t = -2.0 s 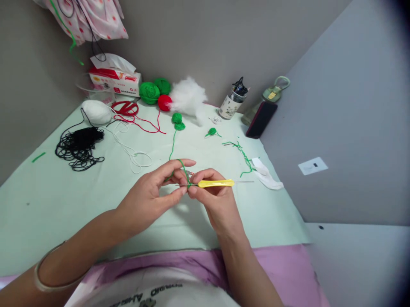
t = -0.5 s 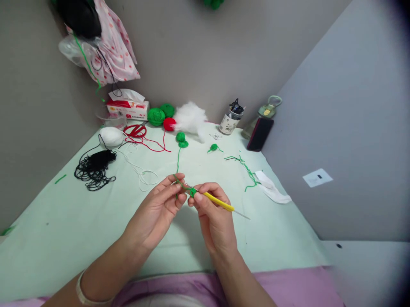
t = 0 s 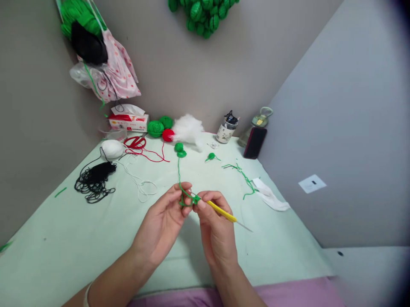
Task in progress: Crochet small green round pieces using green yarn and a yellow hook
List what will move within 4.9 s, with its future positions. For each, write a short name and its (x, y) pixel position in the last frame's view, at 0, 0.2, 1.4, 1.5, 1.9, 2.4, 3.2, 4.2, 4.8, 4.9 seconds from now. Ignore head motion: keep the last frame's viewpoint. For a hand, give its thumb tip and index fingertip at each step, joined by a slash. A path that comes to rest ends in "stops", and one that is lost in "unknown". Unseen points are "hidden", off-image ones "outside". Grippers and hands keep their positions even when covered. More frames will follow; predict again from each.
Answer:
yellow crochet hook: (221, 211) (222, 212) (226, 208) (224, 209) (228, 202) (226, 255) (207, 251) (238, 218) (231, 208) (235, 223)
small green crochet piece with working yarn: (196, 200) (197, 199) (197, 207) (198, 209) (196, 212) (196, 210) (197, 210) (191, 207) (195, 214) (194, 213)
left hand: (187, 190)/(189, 185) (199, 200)/(194, 186) (199, 202)/(197, 186) (200, 205)/(196, 185) (198, 205)/(198, 189) (199, 209)/(194, 191) (197, 206)/(194, 188) (194, 203)/(197, 194) (197, 206)/(200, 191) (196, 206)/(197, 190)
right hand: (197, 200)/(203, 202) (199, 200)/(204, 202) (208, 203)/(203, 202) (204, 205)/(199, 205) (217, 201)/(207, 204) (205, 224)/(196, 217) (198, 225)/(191, 213) (215, 209)/(206, 207) (219, 207)/(208, 210) (213, 216)/(201, 214)

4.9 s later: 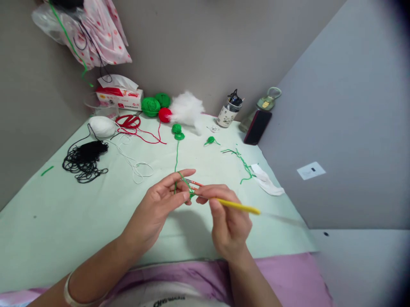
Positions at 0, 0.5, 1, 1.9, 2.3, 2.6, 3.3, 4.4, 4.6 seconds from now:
yellow crochet hook: (236, 206) (242, 202) (228, 208) (223, 224) (231, 204) (242, 197) (230, 228) (238, 196) (233, 190)
left hand: (193, 188)/(195, 171) (193, 187)/(195, 176) (192, 186)/(196, 177) (197, 187)/(200, 177) (202, 192)/(203, 178) (192, 187)/(197, 179) (196, 190)/(194, 172) (196, 186)/(198, 177) (201, 190)/(203, 182)
right hand: (212, 199)/(199, 196) (216, 193)/(204, 192) (207, 195)/(197, 189) (205, 200)/(193, 193) (205, 197)/(196, 191) (218, 191)/(209, 188) (201, 205)/(190, 199) (216, 192)/(205, 192) (215, 187)/(205, 188)

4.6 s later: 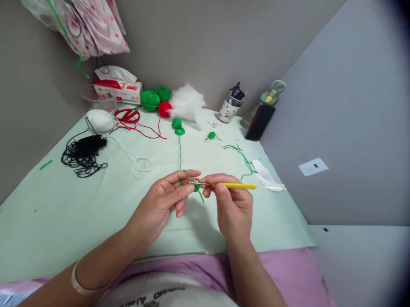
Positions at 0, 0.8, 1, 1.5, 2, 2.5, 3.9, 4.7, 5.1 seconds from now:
yellow crochet hook: (233, 185) (238, 190) (226, 214) (233, 194) (243, 196) (243, 193) (232, 181) (243, 196) (238, 215)
left hand: (201, 185)/(203, 176) (200, 187)/(201, 175) (203, 186)/(203, 172) (203, 186)/(205, 174) (197, 183)/(198, 173) (199, 185)/(200, 174) (198, 188)/(204, 177) (197, 183)/(196, 171) (197, 187)/(196, 175)
right hand: (215, 182)/(205, 182) (219, 187)/(209, 187) (204, 195)/(196, 187) (209, 188)/(204, 186) (219, 191)/(208, 190) (220, 189)/(210, 188) (221, 179)/(212, 183) (221, 190)/(210, 188) (210, 200)/(199, 198)

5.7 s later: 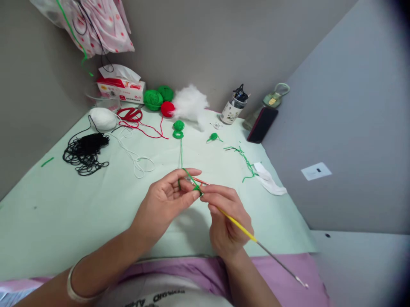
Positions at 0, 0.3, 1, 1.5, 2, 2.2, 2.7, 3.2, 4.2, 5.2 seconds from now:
yellow crochet hook: (237, 224) (237, 224) (239, 203) (235, 198) (239, 189) (219, 223) (233, 191) (236, 191) (232, 223) (222, 223)
left hand: (202, 192)/(201, 174) (202, 186)/(204, 174) (206, 190)/(205, 170) (204, 192)/(207, 179) (199, 183)/(197, 166) (201, 185)/(205, 174) (202, 191)/(197, 167) (202, 187)/(201, 171) (197, 193)/(201, 180) (199, 185)/(202, 175)
right hand: (211, 203)/(199, 198) (211, 204)/(204, 195) (216, 195)/(208, 192) (216, 191)/(208, 187) (219, 187)/(208, 186) (205, 196)/(198, 187) (212, 186)/(204, 185) (218, 186)/(210, 186) (207, 203)/(197, 199) (204, 199)/(195, 191)

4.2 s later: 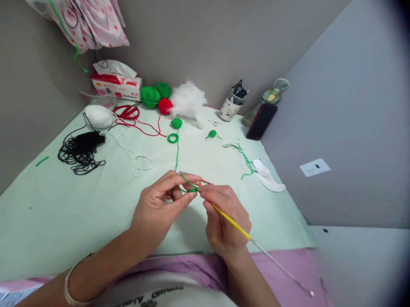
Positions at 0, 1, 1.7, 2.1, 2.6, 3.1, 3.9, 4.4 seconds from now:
yellow crochet hook: (232, 222) (222, 221) (236, 186) (235, 188) (238, 191) (245, 199) (237, 199) (245, 191)
left hand: (197, 192)/(200, 178) (198, 183)/(201, 173) (196, 185)/(203, 173) (200, 188)/(205, 177) (202, 190)/(201, 175) (197, 190)/(199, 177) (204, 193)/(206, 177) (197, 185)/(200, 174)
right hand: (207, 202)/(196, 197) (204, 197)/(194, 190) (224, 183)/(215, 184) (223, 184)/(213, 186) (218, 187)/(211, 187) (223, 194)/(212, 192) (216, 190)/(207, 189) (224, 186)/(216, 186)

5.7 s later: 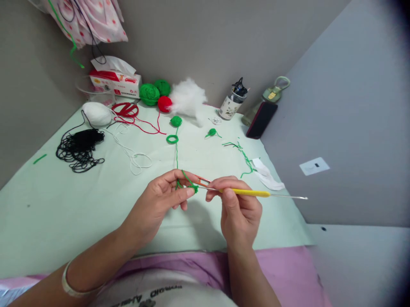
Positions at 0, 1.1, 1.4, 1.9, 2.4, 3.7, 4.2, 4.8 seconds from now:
yellow crochet hook: (246, 192) (239, 198) (242, 202) (236, 187) (248, 199) (248, 191) (236, 188) (231, 232)
left hand: (198, 187)/(198, 183) (201, 186)/(198, 165) (202, 189)/(193, 161) (202, 186)/(193, 160) (197, 187)/(190, 161) (196, 180)/(199, 170) (200, 189)/(199, 172) (198, 189)/(195, 167)
right hand: (226, 187)/(215, 189) (221, 192)/(215, 191) (218, 197)/(211, 195) (225, 184)/(217, 187) (224, 193)/(212, 193) (226, 186)/(216, 185) (221, 185)/(211, 184) (202, 207)/(190, 197)

